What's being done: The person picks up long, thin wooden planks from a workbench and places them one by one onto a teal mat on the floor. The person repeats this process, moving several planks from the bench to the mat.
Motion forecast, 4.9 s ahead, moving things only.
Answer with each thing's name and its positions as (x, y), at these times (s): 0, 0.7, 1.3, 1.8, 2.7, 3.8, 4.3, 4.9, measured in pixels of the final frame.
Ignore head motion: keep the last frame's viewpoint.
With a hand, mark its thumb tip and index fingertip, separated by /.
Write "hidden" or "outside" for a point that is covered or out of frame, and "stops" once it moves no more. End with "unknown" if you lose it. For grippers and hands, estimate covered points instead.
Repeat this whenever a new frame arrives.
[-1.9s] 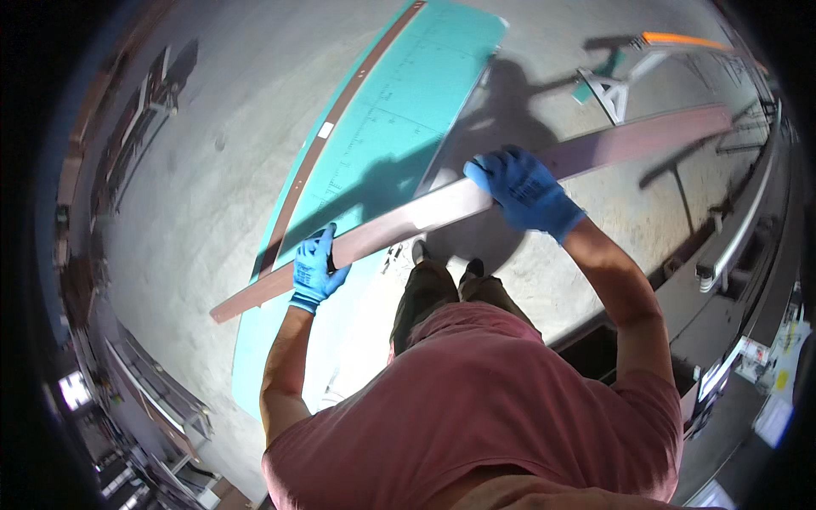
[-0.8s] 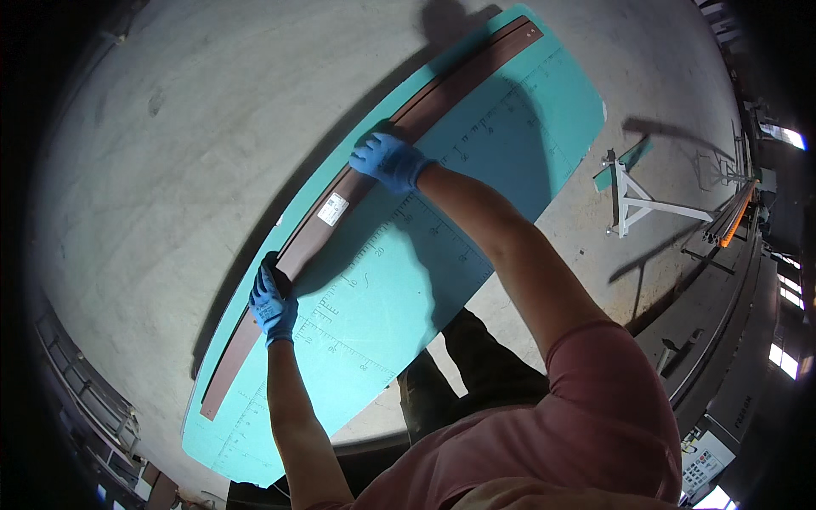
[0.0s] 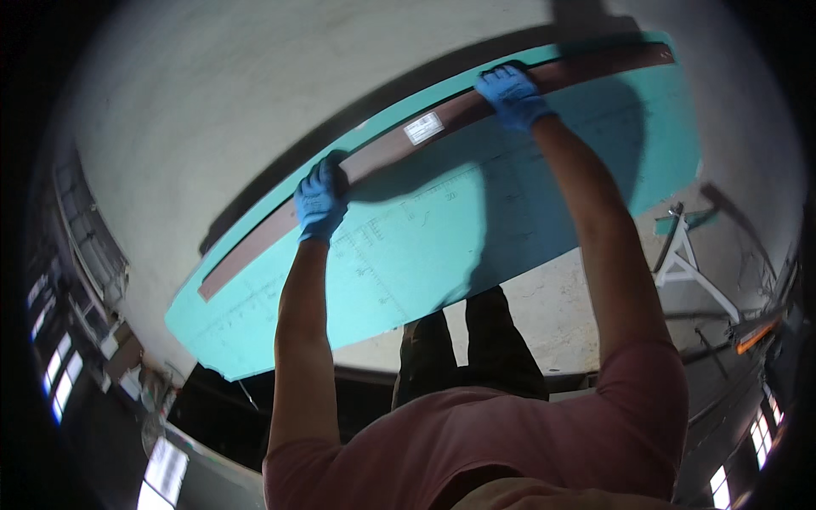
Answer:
long brown wooden plank: (414, 134) (386, 145) (404, 154) (594, 491) stops
long brown wooden plank: hidden (448, 116) hidden hidden hidden (495, 475) (479, 480) (463, 476)
left hand: (343, 178)/(341, 156) (353, 178)/(331, 149) (350, 201)/(316, 164) (416, 258)/(418, 214) (501, 361)/(513, 340) (512, 378)/(524, 358) (511, 395)/(524, 379) (506, 391)/(517, 375)
right hand: (493, 98)/(482, 85) (505, 96)/(488, 72) (508, 109)/(492, 82) (512, 342)/(523, 330) (502, 477)/(504, 488) (444, 480)/(444, 486) (487, 478)/(486, 485) (447, 478)/(449, 486)

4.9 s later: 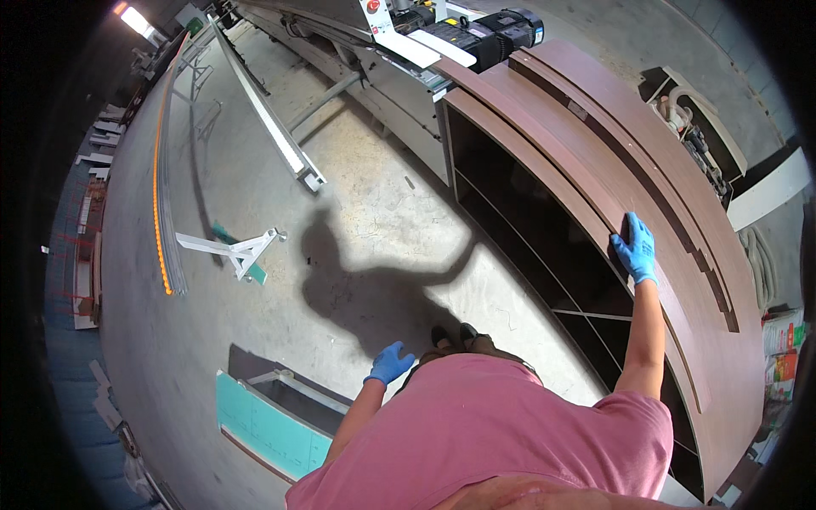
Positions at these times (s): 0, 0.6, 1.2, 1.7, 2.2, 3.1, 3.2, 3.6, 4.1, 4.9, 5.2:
long brown wooden plank: (597, 210) (604, 262) (607, 314) (421, 350) outside outside outside outside outside outside outside
left hand: (413, 357)/(402, 344) (507, 285)/(512, 245) (560, 278)/(585, 262) (394, 360)/(380, 322) outside outside outside outside (385, 503)/outside (391, 509)/outside (392, 507)/outside
right hand: (615, 237)/(629, 212) (634, 337)/(651, 311) (632, 382)/(647, 366) (577, 352)/(567, 347) (353, 489)/(329, 496) (337, 496)/(339, 504) (338, 496)/(341, 502) (342, 495)/(343, 501) (322, 488)/(324, 494) (317, 479)/(318, 489) (317, 482)/(317, 493)

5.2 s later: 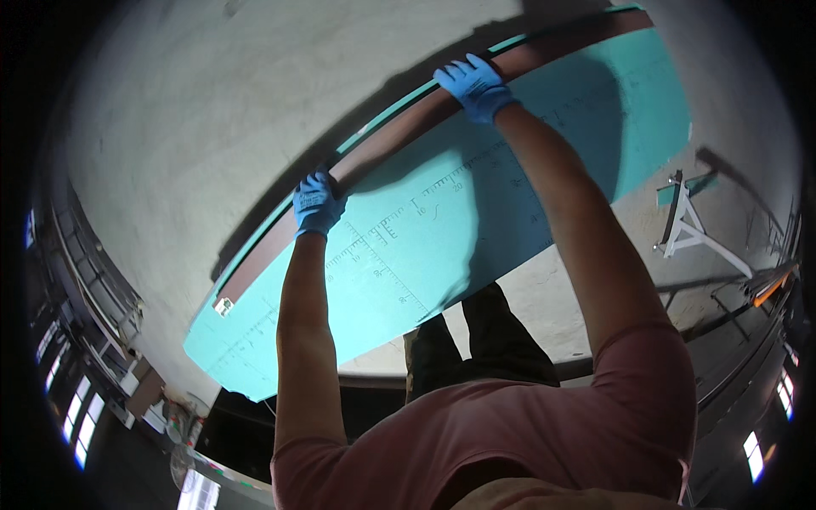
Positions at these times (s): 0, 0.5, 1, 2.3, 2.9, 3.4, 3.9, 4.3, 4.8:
long brown wooden plank: (395, 134) (482, 249) (629, 376) stops
long brown wooden plank: hidden hidden hidden (558, 469) (548, 464) (551, 470) (536, 471) (517, 472) (502, 471)
left hand: (344, 195)/(322, 169) (371, 230)/(351, 186) (414, 310)/(422, 281) (523, 349)/(523, 337) (524, 351)/(526, 331) (529, 356)/(529, 338) (513, 352)/(510, 337) (526, 363)/(531, 346) (516, 360)/(518, 341)
right hand: (459, 94)/(435, 74) (522, 311)/(528, 300) (497, 387)/(507, 381) (515, 472)/(516, 479) (476, 475)/(480, 483) (524, 469)/(524, 480) (517, 469)/(518, 478) (494, 473)/(496, 481) (463, 476)/(467, 484)

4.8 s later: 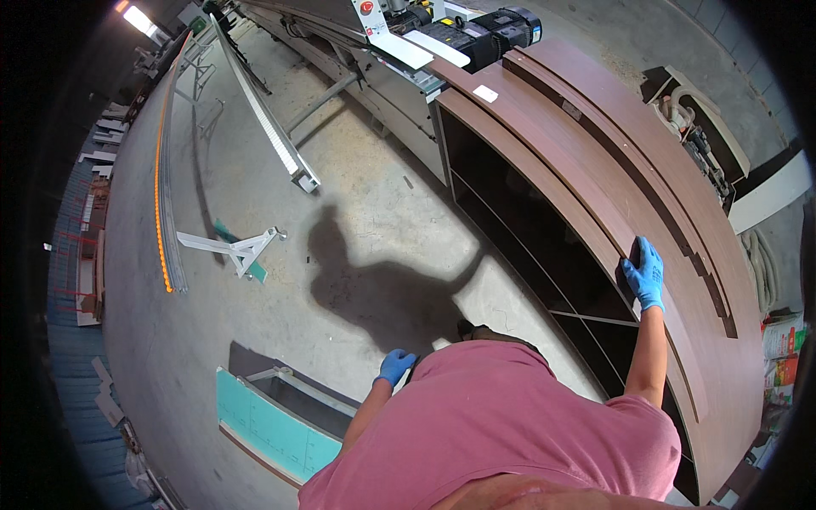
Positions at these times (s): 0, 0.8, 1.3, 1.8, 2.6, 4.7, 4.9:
long brown wooden plank: (587, 194) (612, 233) (646, 281) (651, 320) (633, 346) outside outside
left hand: (415, 356)/(408, 353) (409, 373)/(403, 371) (436, 350)/(426, 340) (562, 255)/(589, 218) (540, 318)/(562, 281) (452, 505)/outside (453, 500)/outside
right hand: (626, 261)/(639, 236) (619, 249)/(635, 227) (639, 296)/(656, 273) (643, 355)/(661, 332) (676, 385)/(685, 364) (347, 488)/(347, 491) (352, 486)/(350, 489)

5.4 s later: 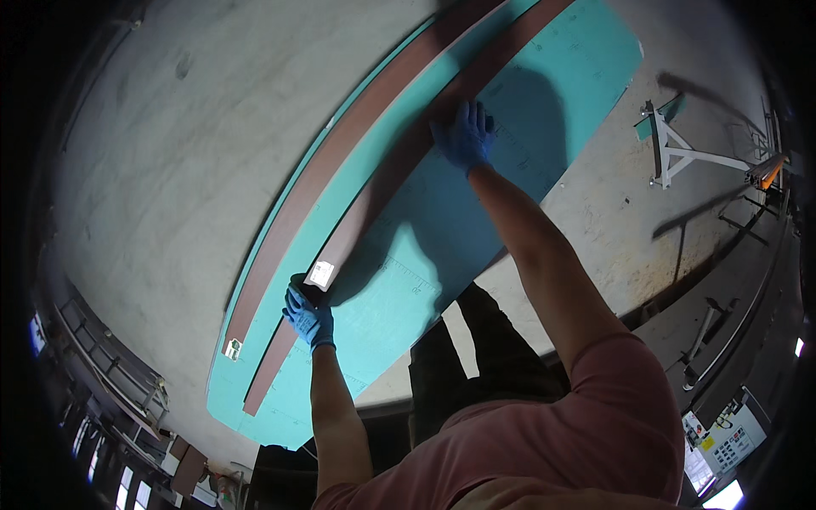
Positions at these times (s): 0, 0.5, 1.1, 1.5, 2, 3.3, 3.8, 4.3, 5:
long brown wooden plank: (371, 199) (331, 156) (338, 155) (379, 219) (450, 251) (692, 454) stops
long brown plank with drilled holes: hidden hidden hidden hidden hidden (622, 456) (613, 453) (594, 460) (582, 470)
left hand: (328, 291)/(292, 279) (308, 288)/(281, 276) (304, 284)/(273, 280) (302, 283)/(271, 276) (297, 278)/(268, 278) (445, 263)/(437, 258) (573, 318)/(569, 300) (559, 319)/(553, 305) (563, 331)/(559, 313)
right hand: (436, 126)/(469, 98) (418, 114)/(454, 88) (415, 112)/(450, 85) (414, 109)/(448, 82) (412, 108)/(439, 90) (588, 371)/(594, 368) (600, 447)/(603, 457) (574, 462)/(577, 467) (596, 451)/(597, 459)

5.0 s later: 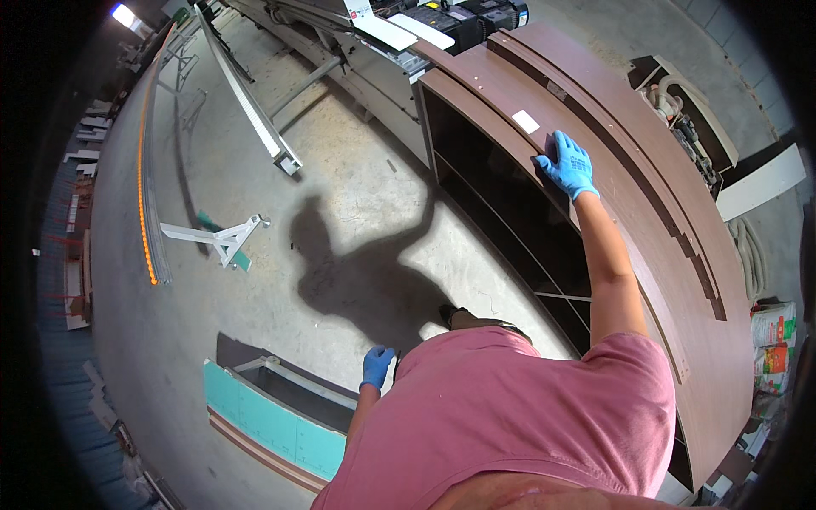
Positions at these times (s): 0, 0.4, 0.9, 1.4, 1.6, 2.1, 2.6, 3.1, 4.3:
long brown plank with drilled holes: (574, 182) (581, 200) (586, 281) (525, 295) (442, 325) (320, 400) (329, 375) (312, 443) (330, 464)
left hand: (392, 348)/(386, 346) (405, 323)/(398, 317) (510, 246)/(524, 195) (451, 244)/(459, 212) (373, 294)/(361, 275) (312, 422)/(293, 427) (374, 461)/(359, 467) (396, 468)/(390, 477) (367, 469)/(366, 475)
right hand: (538, 157)/(554, 132) (562, 189)/(575, 162) (587, 305)/(602, 269) (567, 307)/(567, 273) (505, 308)/(482, 287) (331, 389)/(304, 389) (297, 384)/(275, 365) (283, 406)/(285, 404) (296, 433)/(300, 432)

